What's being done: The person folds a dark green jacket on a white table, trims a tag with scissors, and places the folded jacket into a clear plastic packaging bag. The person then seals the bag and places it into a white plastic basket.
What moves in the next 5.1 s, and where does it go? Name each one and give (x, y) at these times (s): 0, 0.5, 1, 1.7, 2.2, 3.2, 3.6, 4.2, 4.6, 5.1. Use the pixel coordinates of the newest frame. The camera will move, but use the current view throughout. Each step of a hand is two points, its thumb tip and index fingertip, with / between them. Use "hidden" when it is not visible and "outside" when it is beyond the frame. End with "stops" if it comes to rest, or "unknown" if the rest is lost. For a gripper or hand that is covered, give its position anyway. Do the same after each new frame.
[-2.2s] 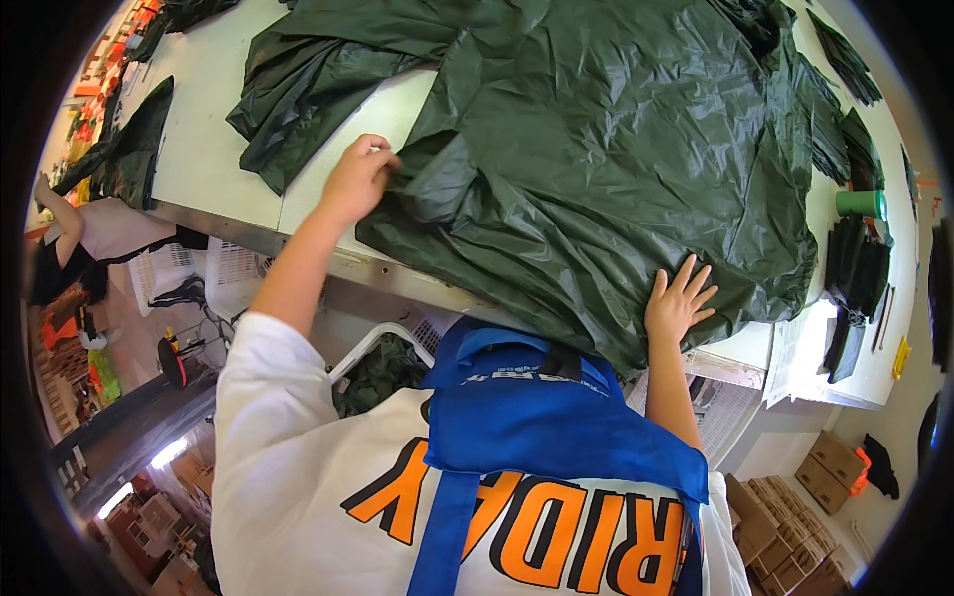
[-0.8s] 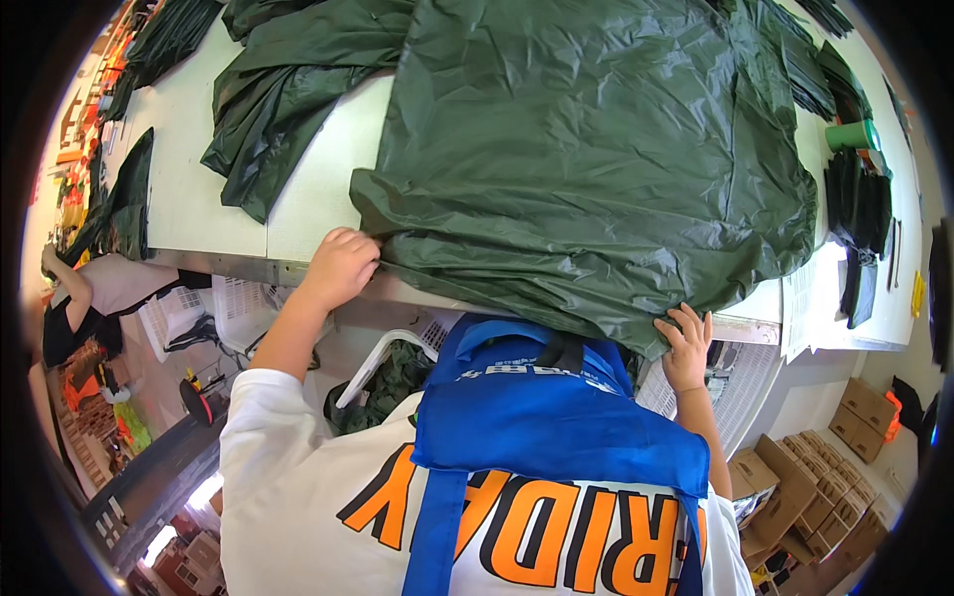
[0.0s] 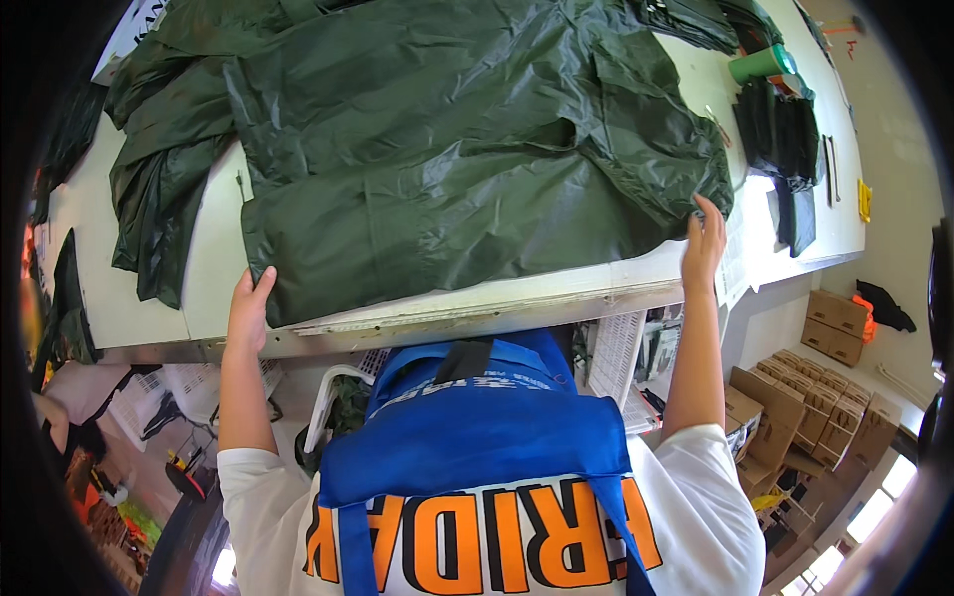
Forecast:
dark green jacket: (477, 164) (483, 164) (443, 183) (479, 167) (468, 139) (503, 172) (468, 166) (378, 180) (341, 208) (378, 192)
left hand: (269, 268)/(272, 259) (284, 262)/(277, 259) (295, 212)/(270, 172) (562, 107)/(562, 65) (540, 143)/(544, 118) (509, 61)/(499, 64) (523, 44)/(527, 22) (314, 168)/(306, 147) (287, 129)/(269, 109) (308, 88)/(296, 94)
right hand: (682, 217)/(688, 189) (682, 228)/(689, 239) (620, 172)/(623, 136) outside (535, 135)/(526, 74) (685, 193)/(687, 192) (542, 114)/(540, 73) (340, 98)/(348, 65) (365, 99)/(365, 55) (455, 73)/(426, 49)

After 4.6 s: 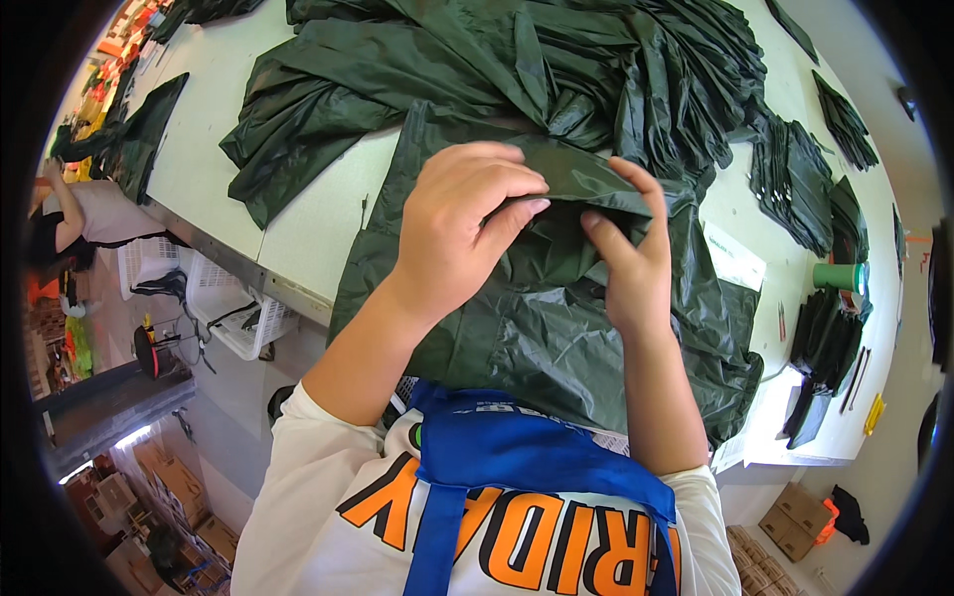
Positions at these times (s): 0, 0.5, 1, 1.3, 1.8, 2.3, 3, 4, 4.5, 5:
dark green jacket: (537, 291) (578, 302) (540, 269) (523, 258) (529, 255) (520, 245) (530, 267) (562, 362) (564, 338) (543, 328)
left hand: (532, 202)/(533, 180) (572, 189)/(558, 183) (436, 159)/(433, 156) (417, 141)/(403, 131) (453, 141)/(446, 124) (422, 120)/(411, 133) (384, 136)/(379, 126) (427, 357)/(428, 314) (437, 344)/(447, 302) (384, 306)/(381, 273)
right hand: (591, 214)/(605, 174) (664, 243)/(657, 214) (671, 195)/(679, 180) (665, 192)/(674, 195) (670, 192)/(676, 194) (668, 201)/(673, 196) (719, 273)/(723, 259) (729, 369)/(734, 339) (730, 347)/(742, 301) (547, 320)/(582, 287)

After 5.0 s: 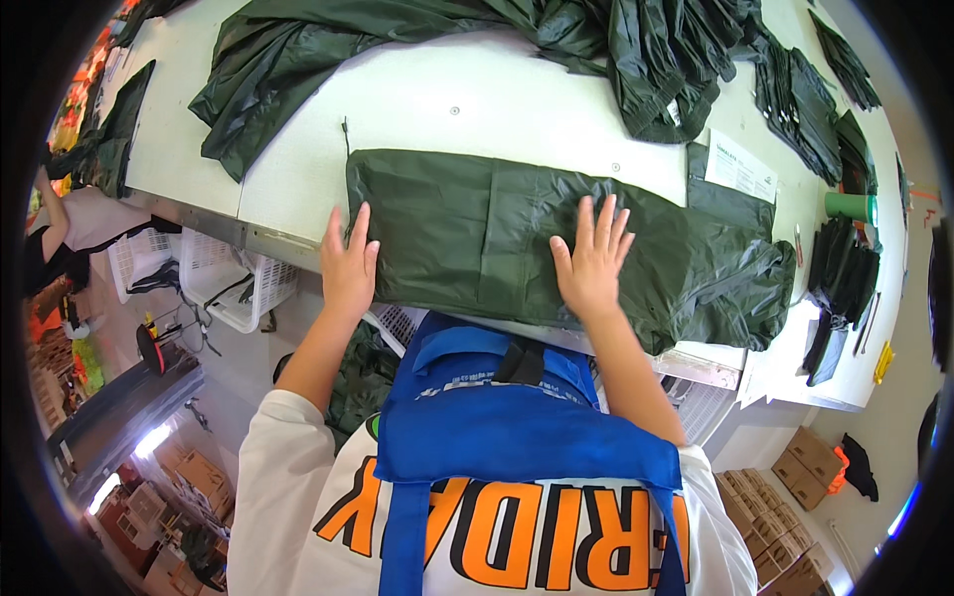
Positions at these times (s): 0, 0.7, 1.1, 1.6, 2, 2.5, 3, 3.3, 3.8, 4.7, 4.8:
dark green jacket: (552, 246) (657, 247) (665, 266) (676, 251) (678, 250) (676, 249) (562, 161) (562, 161) (757, 286) (792, 255) (825, 244)
folded dark green rain pants: (824, 346) (824, 346) (824, 346) (824, 346) (817, 346) (843, 384) (674, 258) (610, 224) (619, 231) (599, 209) (623, 222)
left hand: (373, 241)/(366, 205) (661, 299)/(649, 201) (639, 303)/(655, 267) (616, 262)/(641, 221) (619, 261)/(631, 219) (612, 262)/(635, 223) (543, 173)/(582, 172) (546, 216)/(534, 187) (539, 250)/(525, 193) (677, 304)/(693, 269) (712, 281)/(719, 240)
right hand: (555, 239)/(591, 200) (680, 233)/(650, 205) (667, 253)/(674, 246) (821, 322)/(824, 324) (809, 367)/(801, 371) (855, 410)/(858, 408) (786, 315)/(784, 250) (706, 218)/(709, 187) (698, 268)/(697, 259) (825, 259)/(827, 233) (859, 245)/(860, 216)

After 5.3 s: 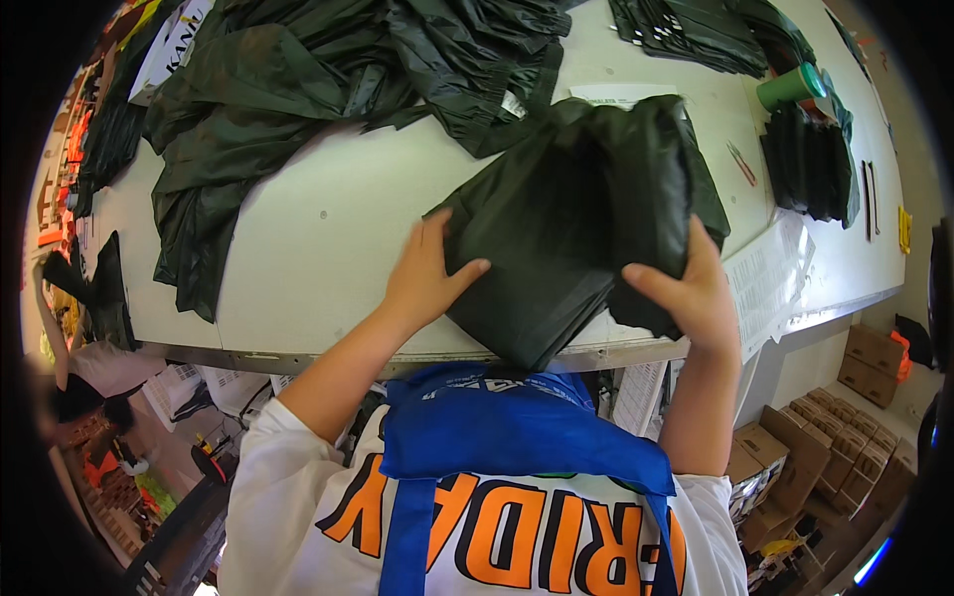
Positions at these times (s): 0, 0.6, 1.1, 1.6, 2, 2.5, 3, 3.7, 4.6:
dark green jacket: (626, 194) (704, 137) (574, 154) (556, 192) (554, 235) (545, 266) (549, 265) (553, 255) (545, 259)
folded dark green rain pants: (522, 268) (548, 219) (532, 254) hidden hidden hidden hidden hidden hidden
small thread scissors: (741, 164) (741, 164) (741, 164) (741, 164) (741, 164) (741, 164) (741, 164) (763, 149) (613, 273)
left hand: (480, 267)/(465, 229) (579, 275)/(616, 247) (620, 220)/(632, 187) (526, 181)/(549, 158) (476, 281)/(480, 262) (486, 346)/(492, 344) (517, 332)/(536, 326) (508, 314)/(497, 311) (498, 302)/(483, 300)
right hand: (629, 271)/(650, 208) (763, 152)/(760, 131) (604, 250)/(615, 204) (504, 304)/(533, 241) (568, 336)/(556, 299) (550, 359)/(538, 322) (547, 408)/(528, 378) (758, 164)/(759, 159) (618, 294)/(627, 277)

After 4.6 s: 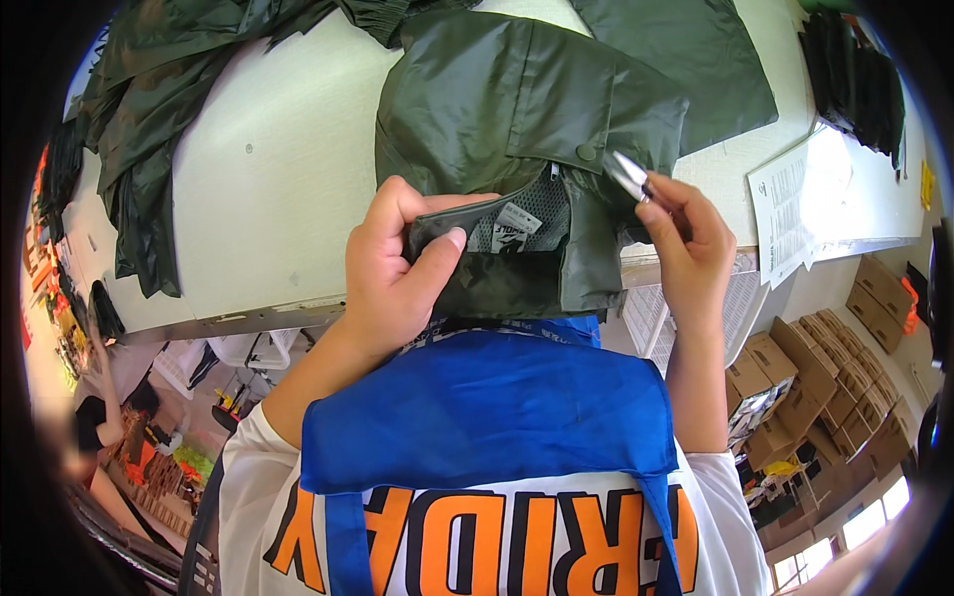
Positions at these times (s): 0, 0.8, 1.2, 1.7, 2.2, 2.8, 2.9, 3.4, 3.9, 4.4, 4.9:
dark green jacket: (525, 156) (525, 155) (525, 153) (520, 150) (519, 149) (517, 150) (518, 150) (512, 152) (520, 164) (515, 169) (513, 178)
small thread scissors: (629, 177) (630, 185) (579, 192) (558, 181) (587, 183) (577, 191) (573, 190) (717, 119) hidden hidden hidden
left hand: (454, 229)/(430, 229) (456, 233)/(441, 230) (430, 198)/(420, 179) (426, 192)/(422, 167) (473, 256)/(454, 270) (478, 271)/(456, 291) (478, 270)/(455, 292) (503, 293)/(496, 288) (385, 167)/(400, 160) (404, 190)/(434, 230) (412, 245)/(406, 186)
right hand: (635, 206)/(648, 181) (629, 210)/(637, 189) (580, 216)/(600, 185) (560, 204)/(575, 173) (592, 208)/(606, 186) (582, 207)/(595, 192) (577, 206)/(590, 191) (708, 135)/(716, 127) (662, 178)/(660, 163) (605, 205)/(643, 186) (519, 314)/(558, 232)

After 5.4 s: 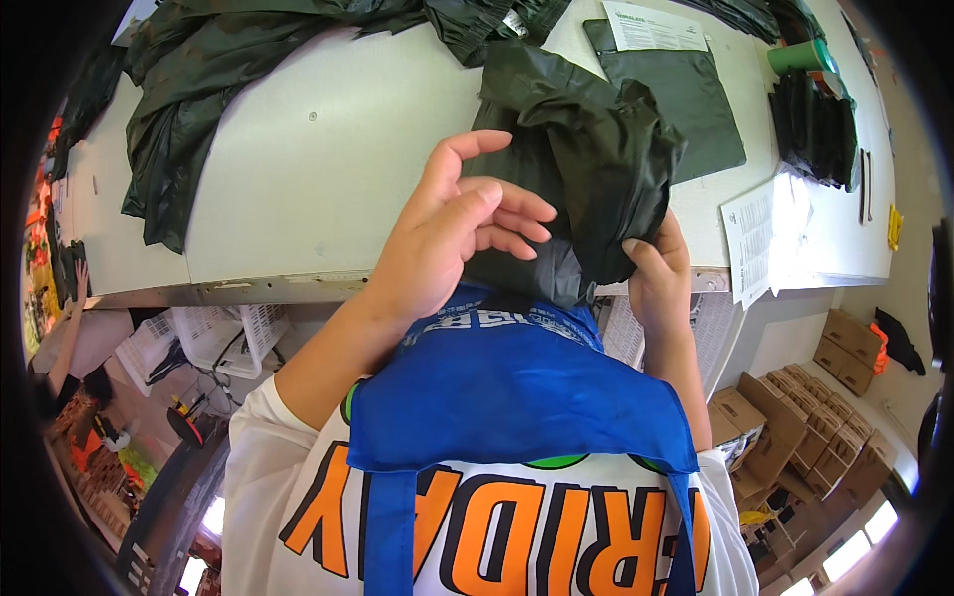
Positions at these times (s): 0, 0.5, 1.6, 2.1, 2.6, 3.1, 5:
dark green jacket: (581, 164) (557, 153) (549, 178) (544, 142) (501, 158) (512, 165) (637, 184)
green storage pouch with white label: (678, 104) (678, 104) (678, 104) (678, 104) (678, 104) (678, 104) (520, 113)
left hand: (488, 180)/(503, 140) (535, 232)/(539, 160) (475, 154)/(464, 167) (496, 185)/(500, 158) (511, 218)/(502, 207) (528, 236)/(534, 226) (442, 185)/(434, 176)
right hand: (627, 245)/(630, 194) (586, 278)/(595, 235) (608, 191)/(637, 185) (604, 179)/(617, 129) (507, 226)/(568, 142) (525, 247)/(576, 168) (625, 220)/(664, 182)

